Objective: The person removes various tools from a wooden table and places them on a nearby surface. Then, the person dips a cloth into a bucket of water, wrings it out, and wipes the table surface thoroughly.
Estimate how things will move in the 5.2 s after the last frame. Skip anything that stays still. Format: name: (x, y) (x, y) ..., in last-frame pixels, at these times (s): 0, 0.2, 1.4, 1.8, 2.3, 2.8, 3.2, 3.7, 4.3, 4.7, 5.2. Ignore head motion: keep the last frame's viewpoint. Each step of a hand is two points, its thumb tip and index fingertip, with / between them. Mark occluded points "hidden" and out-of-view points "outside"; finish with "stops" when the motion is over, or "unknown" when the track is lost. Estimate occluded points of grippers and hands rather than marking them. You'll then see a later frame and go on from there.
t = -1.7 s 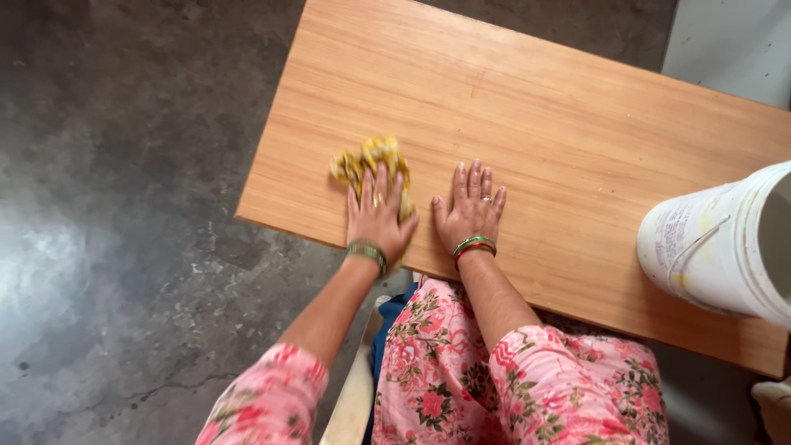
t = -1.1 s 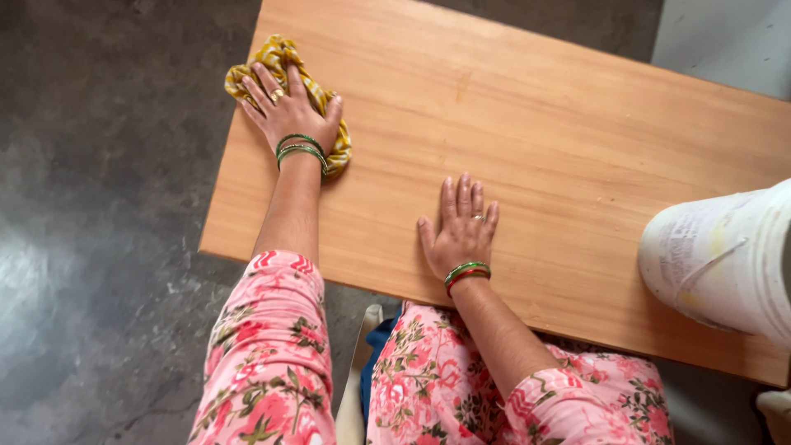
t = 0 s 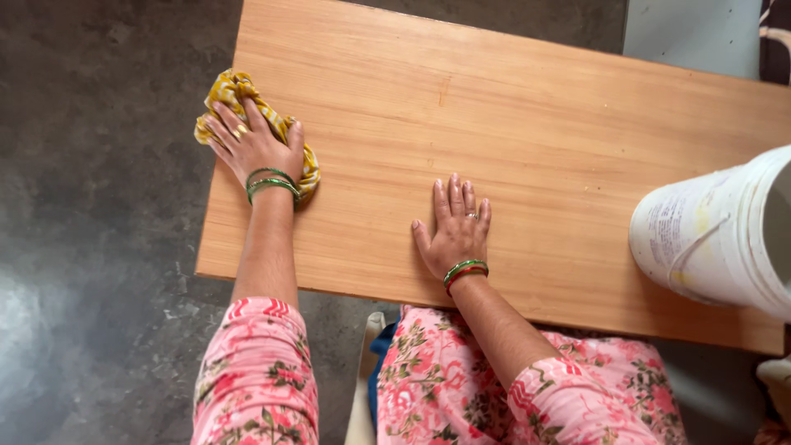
yellow patterned cloth: (257, 130) (285, 175) (387, 206) (382, 214) (385, 220) (383, 201) (395, 144) (453, 227) (432, 111) (472, 232) (446, 81)
left hand: (301, 128)/(245, 99) (329, 178)/(282, 144) (424, 234)/(401, 189) (400, 288)/(383, 247) (378, 262)/(350, 235) (355, 227)/(296, 209) (357, 231)/(296, 213) (351, 221)/(287, 203) (355, 228)/(293, 206) (351, 225)/(286, 206) (358, 221)/(296, 203)
right hand: (418, 224)/(442, 182) (417, 223)/(442, 181) (430, 223)/(441, 185) (470, 270)/(470, 254) (490, 266)/(499, 229) (362, 223)/(378, 175) (377, 171)/(393, 121) (448, 271)/(458, 225) (415, 127)/(434, 80) (461, 272)/(474, 226) (433, 92)/(448, 51)

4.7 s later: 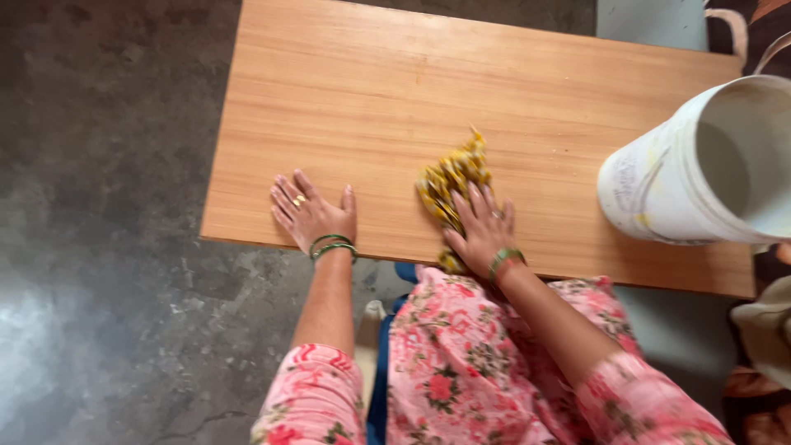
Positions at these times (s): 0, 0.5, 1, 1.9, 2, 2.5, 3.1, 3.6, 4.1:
yellow patterned cloth: (455, 195) (428, 72) (405, 149) (427, 63) (454, 57) (447, 176) (399, 69) (414, 197) (379, 95)
left hand: (348, 189)/(292, 172) (355, 188)/(300, 171) (347, 182)/(290, 163) (350, 180)/(293, 159) stops
right hand: (447, 233)/(457, 192) (417, 81)/(429, 48) (397, 187)/(401, 148) (407, 71)/(421, 32) (428, 61)/(451, 27) (416, 207)/(432, 166) (361, 89)/(377, 44) (393, 242)/(391, 198) (346, 112)/(356, 71)

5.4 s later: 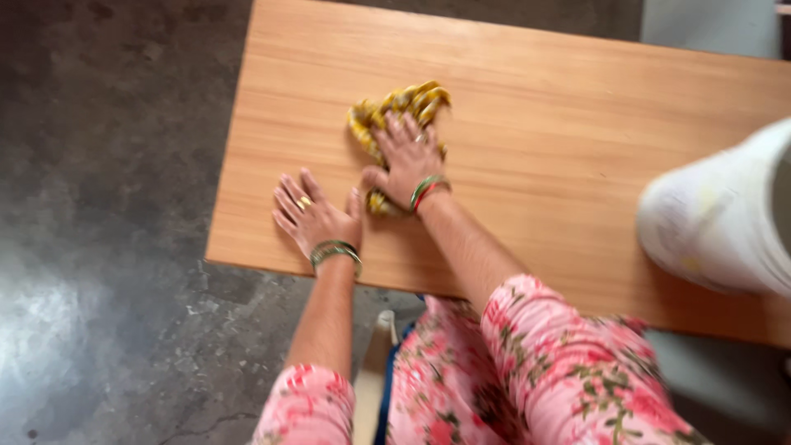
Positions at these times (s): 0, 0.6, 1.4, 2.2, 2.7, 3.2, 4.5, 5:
yellow patterned cloth: (398, 136) (412, 197) (405, 118) (441, 67) (348, 58) (451, 72) (446, 71) (311, 73)
left hand: (354, 190)/(299, 170) (458, 218)/(439, 173) (439, 139)/(422, 100) (481, 75)/(464, 35) (361, 38)/(350, 11) (489, 75)/(484, 45) (472, 67)/(471, 38) (345, 60)/(322, 33)
right hand: (364, 171)/(377, 125) (452, 181)/(478, 143) (452, 180)/(476, 143) (456, 186)/(478, 148) (463, 191)/(485, 153) (466, 189)/(485, 151) (458, 191)/(484, 153) (459, 192)/(484, 154)

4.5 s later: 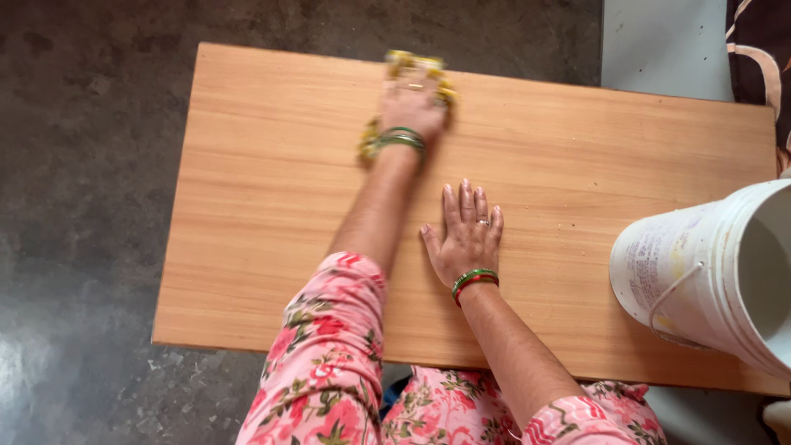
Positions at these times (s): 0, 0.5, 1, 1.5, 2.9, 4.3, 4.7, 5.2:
yellow patterned cloth: (410, 101) (266, 106) (379, 125) (274, 90) (342, 111) (224, 90) (222, 124) (204, 229)
left hand: (436, 98)/(434, 68) (302, 93)/(277, 64) (420, 135)/(416, 100) (299, 88)/(279, 59) (377, 111)/(366, 78) (255, 88)/(227, 63) (258, 126)/(223, 100) (244, 217)/(203, 200)
right hand: (426, 228)/(451, 188) (426, 229)/(451, 189) (428, 142)/(451, 110) (421, 144)/(457, 111) (434, 147)/(470, 113) (431, 145)/(467, 113) (434, 144)/(468, 112) (378, 221)/(412, 182)

